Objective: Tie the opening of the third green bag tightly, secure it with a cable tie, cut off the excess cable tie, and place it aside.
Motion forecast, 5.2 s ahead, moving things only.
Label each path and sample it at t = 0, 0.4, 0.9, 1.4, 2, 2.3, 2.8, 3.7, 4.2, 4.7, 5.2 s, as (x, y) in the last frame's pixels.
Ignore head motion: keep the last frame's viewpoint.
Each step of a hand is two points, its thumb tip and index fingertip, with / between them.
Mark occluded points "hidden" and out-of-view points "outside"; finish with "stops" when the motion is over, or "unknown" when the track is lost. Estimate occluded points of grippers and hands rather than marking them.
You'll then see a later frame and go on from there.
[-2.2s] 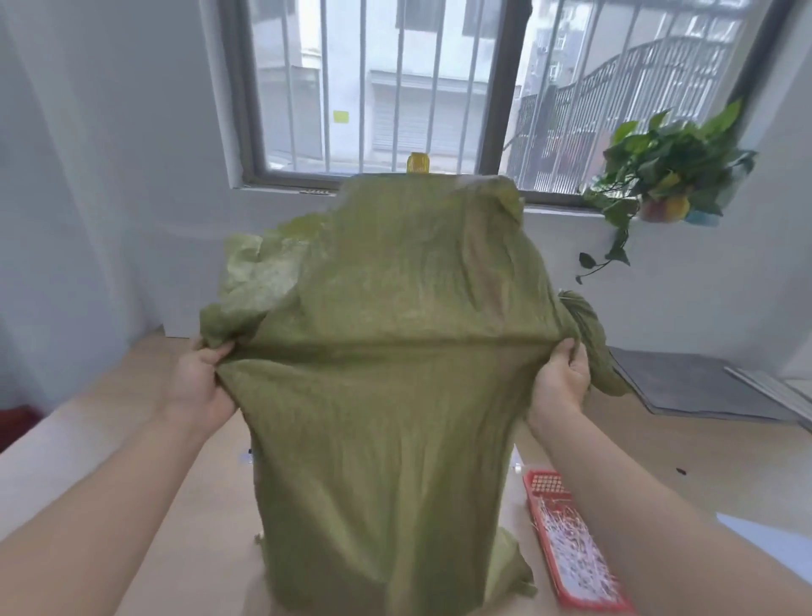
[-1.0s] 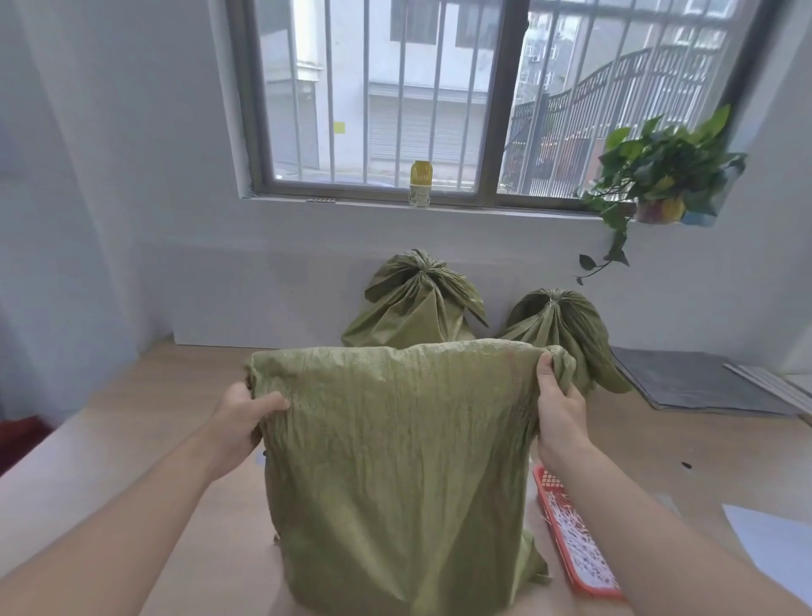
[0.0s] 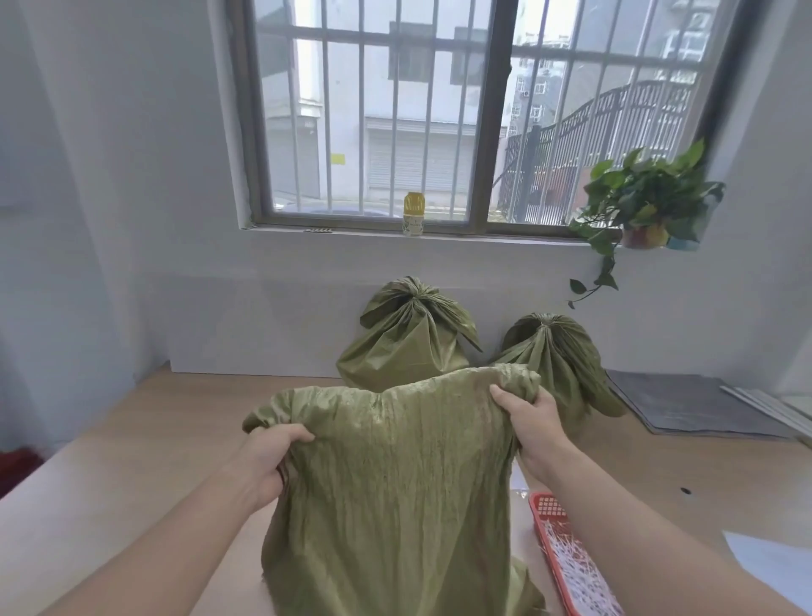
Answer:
green woven bag: (396, 489) (401, 470) (406, 484) (403, 506) (404, 520) (406, 522) (406, 510) (422, 515) (419, 516) (426, 512) (427, 511)
left hand: (312, 448)/(322, 436) (312, 437)/(318, 413) (329, 436)/(335, 421) (325, 431)/(326, 421) (352, 436)/(353, 428) (369, 450)/(357, 436) (363, 423)/(363, 418) (387, 402)/(382, 413) (385, 403)/(374, 410) (415, 400)/(403, 418) (417, 398)/(440, 410)
right hand: (490, 387)/(492, 382) (506, 382)/(498, 375) (511, 380)/(499, 386) (520, 385)/(513, 390) (475, 416)/(483, 403) (468, 412)/(473, 402) (464, 395)/(467, 389) (446, 411)/(461, 396) (448, 411)/(449, 399) (448, 408)/(443, 391) (443, 418)/(436, 409)

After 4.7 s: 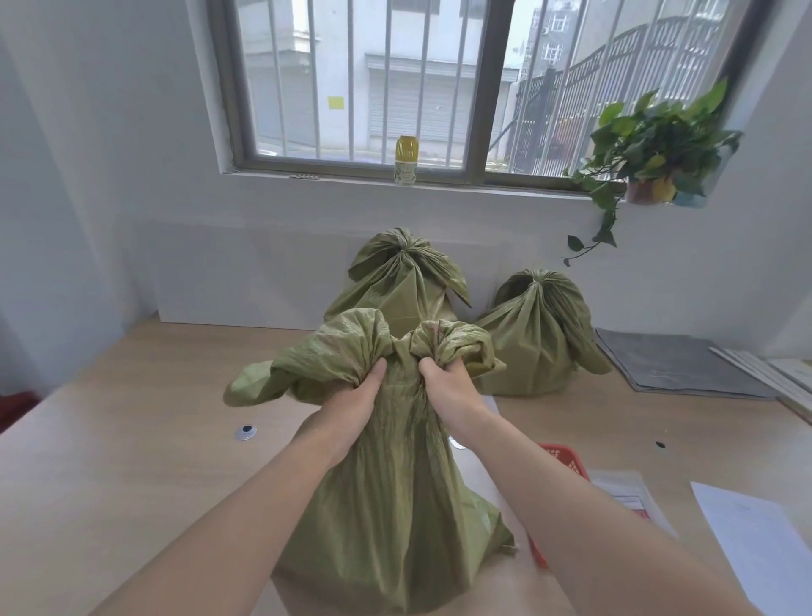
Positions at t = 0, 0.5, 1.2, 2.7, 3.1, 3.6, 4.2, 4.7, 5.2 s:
green woven bag: (393, 460) (394, 459) (394, 452) (391, 434) (402, 434) (404, 452) (401, 477) (373, 472) (378, 476)
left hand: (385, 351)/(377, 369) (387, 349)/(413, 362) (383, 338)/(419, 351) (414, 392)/(388, 366) (415, 390)/(410, 377) (428, 426)/(413, 407) (379, 460)/(385, 449) (349, 468)/(341, 461) (348, 483)/(334, 474)
right hand: (420, 360)/(417, 343) (414, 370)/(410, 361) (391, 384)/(379, 351) (384, 311)/(379, 340) (374, 322)/(386, 310) (390, 340)/(388, 347) (392, 391)/(388, 394) (430, 418)/(426, 421) (480, 485)/(471, 482)

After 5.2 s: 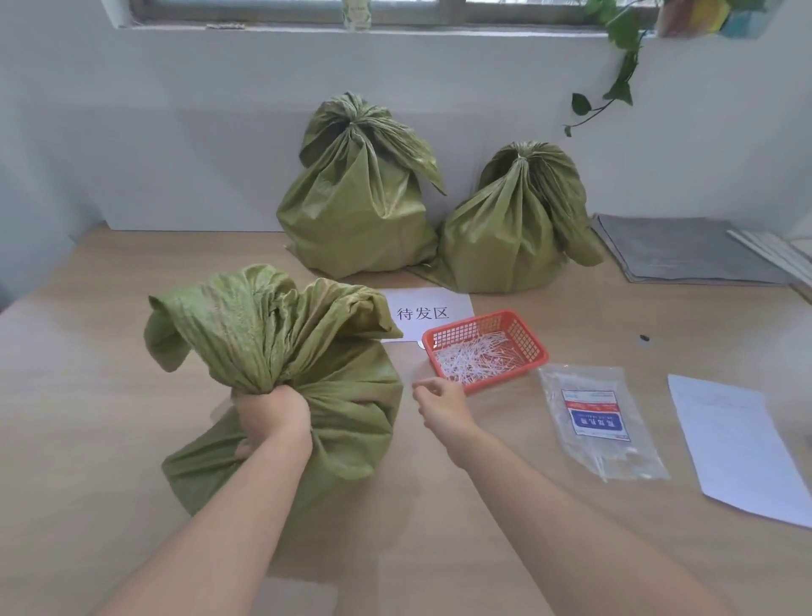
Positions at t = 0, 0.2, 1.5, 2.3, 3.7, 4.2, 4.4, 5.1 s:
green woven bag: (304, 387) (289, 396) (396, 444) (394, 453) (404, 459) (384, 452) (388, 449) (400, 426)
white cable tie: hidden hidden (608, 469) (609, 472) (441, 444) (455, 401) (447, 395) (399, 396)
left hand: (265, 397)/(254, 388) (281, 404)/(267, 398) (456, 450)/(423, 451) (455, 466)/(436, 460) (378, 400)/(367, 391) (380, 381)/(369, 387) (382, 383)/(374, 383) (392, 384)/(392, 380)
right hand: (416, 393)/(407, 391) (437, 409)/(429, 403) (590, 501)/(597, 489) (615, 492)/(606, 483) (451, 433)/(462, 434) (471, 362)/(470, 374) (461, 377)/(471, 377) (401, 403)/(407, 401)

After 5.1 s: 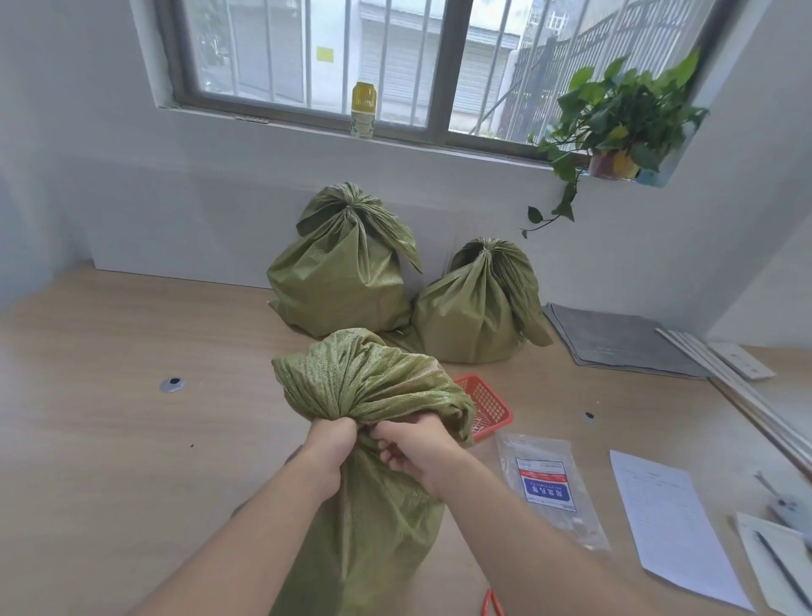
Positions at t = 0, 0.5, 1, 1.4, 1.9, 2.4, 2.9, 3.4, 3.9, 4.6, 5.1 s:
green woven bag: (365, 470) (364, 470) (345, 469) (347, 477) (340, 475) (321, 496) (321, 497) (326, 505) (330, 502) (338, 505) (340, 504)
white cable tie: (370, 432) (366, 426) (346, 441) (342, 439) (338, 436) (335, 434) (331, 419) (333, 424) (344, 424) (353, 418) (357, 424)
left hand: (362, 428)/(362, 427) (360, 424)/(366, 419) (343, 414)/(350, 409) (340, 416)/(341, 416) (343, 416)/(344, 417) (330, 426)/(336, 428) (329, 425)/(327, 440) (325, 432)/(321, 429) (332, 426)/(334, 420) (340, 424)/(347, 410) (342, 426)/(354, 415)
right hand: (371, 440)/(376, 438) (366, 437)/(371, 434) (339, 438)/(343, 440) (348, 449)/(349, 444) (347, 444)/(341, 434) (334, 430)/(334, 430) (353, 427)/(317, 384) (348, 424)/(322, 397) (344, 432)/(344, 424) (353, 421)/(347, 423) (354, 425)/(355, 424)

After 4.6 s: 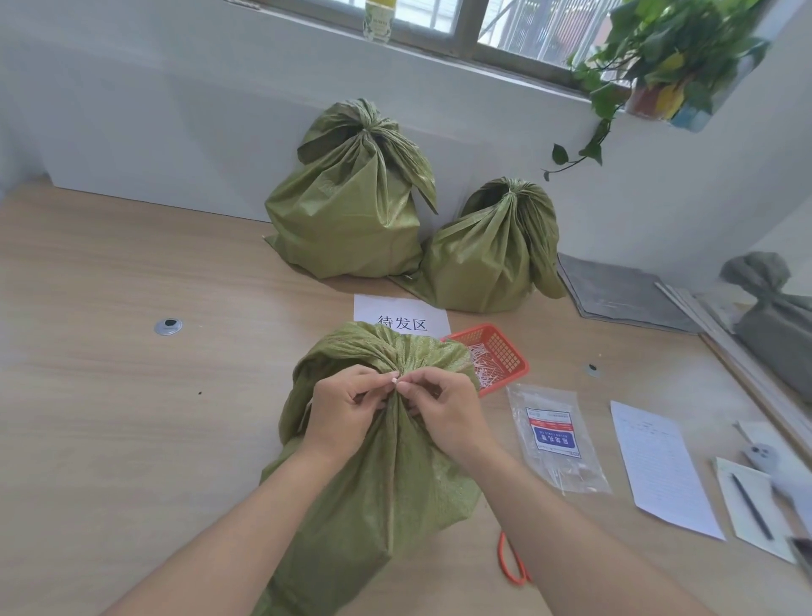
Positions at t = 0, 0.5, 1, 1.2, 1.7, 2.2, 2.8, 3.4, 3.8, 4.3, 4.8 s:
white cable tie: (396, 380) (399, 385) (394, 390) (393, 393) (391, 395) (394, 398) (387, 397) (392, 405) (399, 407) stops
left hand: (387, 387)/(396, 373) (389, 390)/(404, 379) (397, 385)/(402, 392) (395, 389)/(392, 393) (378, 387)/(377, 399) (390, 389)/(382, 416) (380, 388)/(376, 416) (368, 364)/(373, 390) (461, 406)/(459, 398) (551, 483)/(563, 475) (547, 512)/(554, 509)
right hand: (402, 386)/(396, 388) (403, 390)/(405, 389) (400, 397)/(399, 396) (399, 399)/(398, 400) (405, 404)/(410, 407) (401, 405)/(407, 409) (396, 404)/(398, 404) (465, 385)/(444, 395) (544, 421)/(512, 433) (613, 484)/(589, 486) (553, 541)/(550, 535)

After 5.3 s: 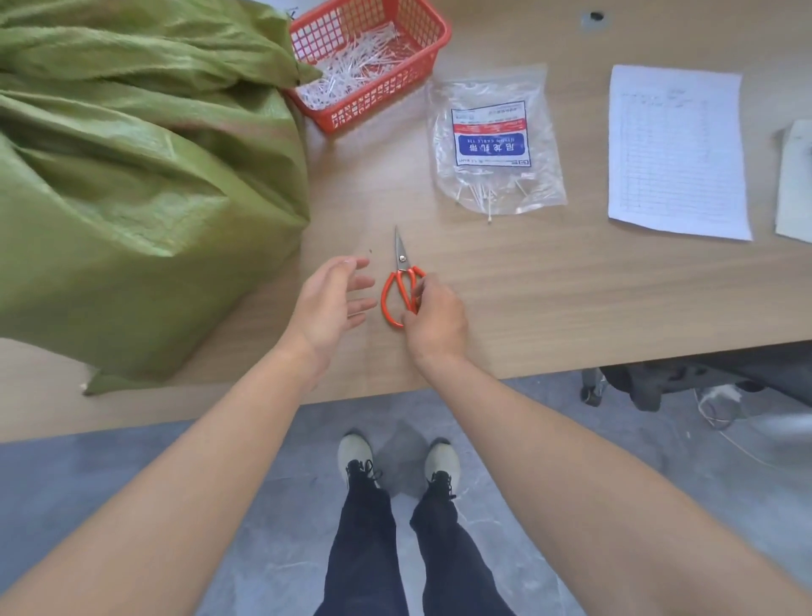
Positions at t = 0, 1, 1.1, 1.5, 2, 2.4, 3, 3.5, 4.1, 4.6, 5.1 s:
red-handled scissors: (403, 282) (350, 157) (333, 126) (141, 27) outside (60, 59) (57, 79) (39, 73) (37, 59) (166, 40) (359, 91)
left hand: (347, 264)/(371, 263) (126, 92)/(223, 104) (14, 14)/(145, 28) unknown
right hand: (413, 307)/(416, 296) (328, 212)/(319, 188) (307, 156)/(298, 155) (18, 2)/(70, 72) outside outside/(24, 85) outside/(14, 46) outside/(27, 63) outside/(57, 83) outside/(130, 79) (329, 82)/(331, 124)

